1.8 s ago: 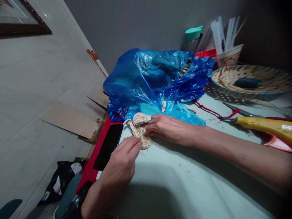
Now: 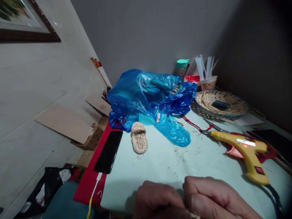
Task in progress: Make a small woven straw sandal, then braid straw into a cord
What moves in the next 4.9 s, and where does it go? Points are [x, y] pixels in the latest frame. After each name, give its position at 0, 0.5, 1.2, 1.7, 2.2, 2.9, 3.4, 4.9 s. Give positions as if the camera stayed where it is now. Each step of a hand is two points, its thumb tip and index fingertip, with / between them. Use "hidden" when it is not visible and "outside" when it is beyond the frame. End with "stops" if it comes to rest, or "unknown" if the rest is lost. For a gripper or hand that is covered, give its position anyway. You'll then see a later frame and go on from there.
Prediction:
small woven straw sandal: [139, 137] [139, 137] [139, 137] [139, 137] [139, 137] [139, 136] [147, 141] [180, 131]
braided straw cord: hidden [164, 173] [144, 151] [140, 152] [139, 151] [138, 151] [151, 160] [191, 154]

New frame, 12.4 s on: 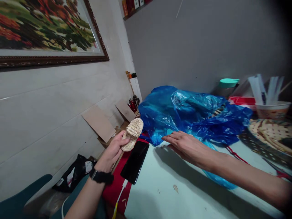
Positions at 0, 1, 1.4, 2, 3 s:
small woven straw sandal: [132, 134] [264, 211] [267, 212] [252, 197] [241, 183]
left hand: [132, 139]/[133, 132] outside/[240, 188] [265, 208]/[241, 182] [253, 201]/[232, 170] [252, 203]/outside
right hand: [170, 144]/[161, 142] outside/[284, 210] outside outside outside

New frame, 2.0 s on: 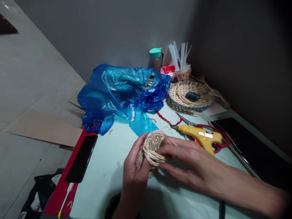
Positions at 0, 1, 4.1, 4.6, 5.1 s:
small woven straw sandal: [151, 150] [149, 142] [88, 130] [90, 130] [71, 142]
left hand: [152, 152]/[147, 134] [152, 154]/[157, 162] [71, 132]/[73, 130] [75, 133]/[78, 131] [53, 152]/[53, 149]
right hand: [162, 164]/[159, 164] [170, 158]/[165, 162] unknown

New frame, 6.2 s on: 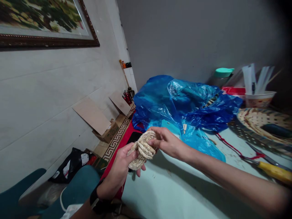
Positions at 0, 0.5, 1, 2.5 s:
small woven straw sandal: [143, 149] [137, 131] [132, 126] [172, 134]
yellow hot glue gun: [277, 173] [277, 173] hidden outside
blue plastic bag: [180, 106] [180, 106] [181, 103] [207, 106]
left hand: [141, 151]/[144, 150] [130, 133]/[132, 131] [125, 125]/[126, 126] [216, 169]/[202, 173]
right hand: [147, 144]/[148, 141] [142, 125]/[141, 121] [154, 117]/[155, 123] outside

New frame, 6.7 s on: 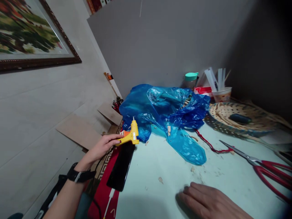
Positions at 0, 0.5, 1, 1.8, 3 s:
yellow hot glue gun: [131, 134] [146, 185] [147, 186] [148, 174] hidden
blue plastic bag: [164, 112] [164, 112] [164, 112] [163, 107] [155, 111]
left hand: [121, 140]/[125, 137] [128, 187]/[135, 184] [132, 186]/[141, 170] [160, 125]/[164, 129] [181, 99]/[183, 98]

